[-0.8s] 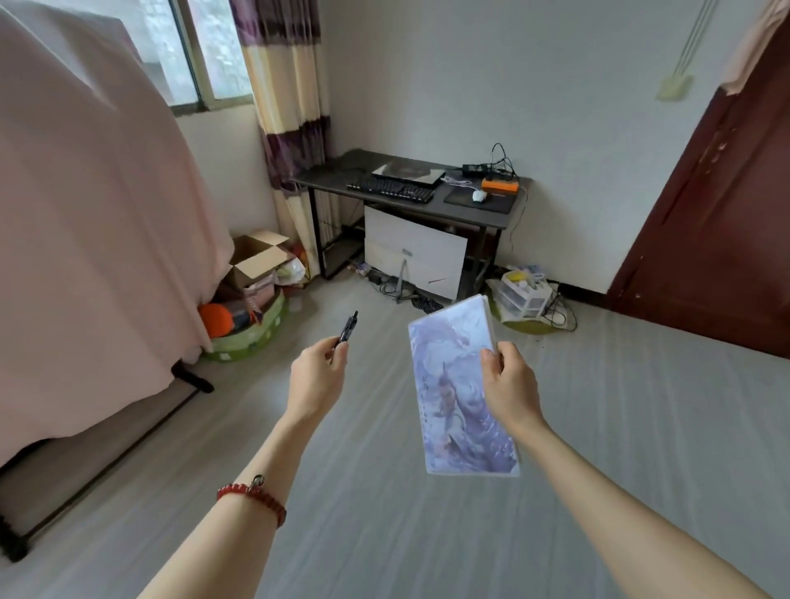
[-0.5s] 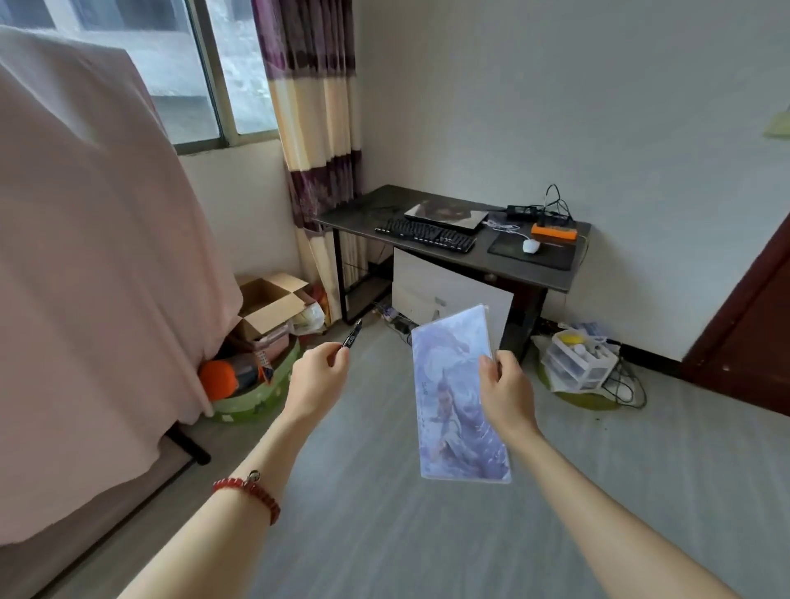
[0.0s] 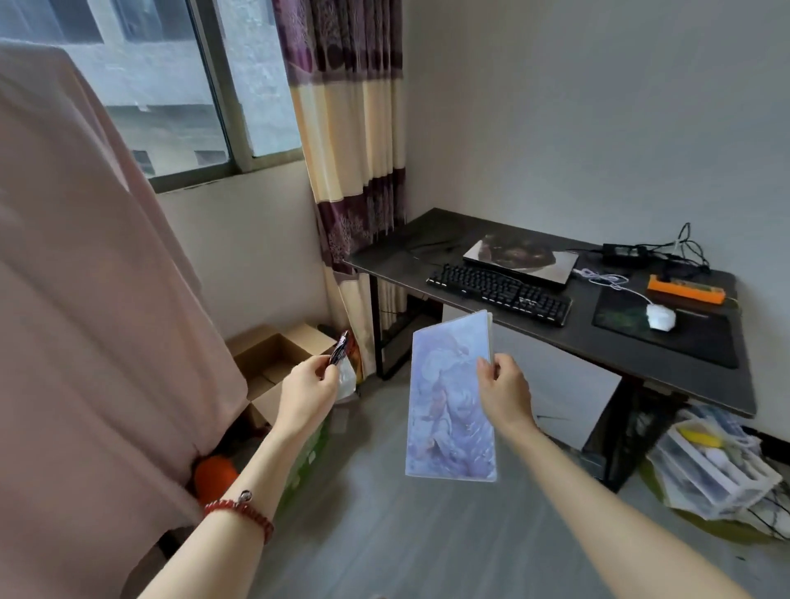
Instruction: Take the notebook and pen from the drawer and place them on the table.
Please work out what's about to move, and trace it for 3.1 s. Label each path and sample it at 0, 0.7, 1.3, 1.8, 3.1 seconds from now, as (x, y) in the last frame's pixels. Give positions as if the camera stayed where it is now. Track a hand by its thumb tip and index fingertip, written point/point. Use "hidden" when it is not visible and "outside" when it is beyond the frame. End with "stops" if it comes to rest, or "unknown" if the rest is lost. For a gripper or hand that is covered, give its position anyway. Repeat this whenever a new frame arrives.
lavender illustrated notebook: (449, 398) (401, 245) (383, 249) stops
black pen: (338, 351) (360, 236) (378, 255) (385, 252) (407, 244)
left hand: (330, 362)/(338, 356) (357, 239)/(358, 242) (373, 256)/(375, 257) (376, 253)/(381, 246) (405, 246)/(407, 248)
right hand: (484, 358)/(486, 375) (420, 248)/(420, 247) (398, 257)/(401, 259) (385, 265)/(399, 251) (410, 238)/(408, 239)

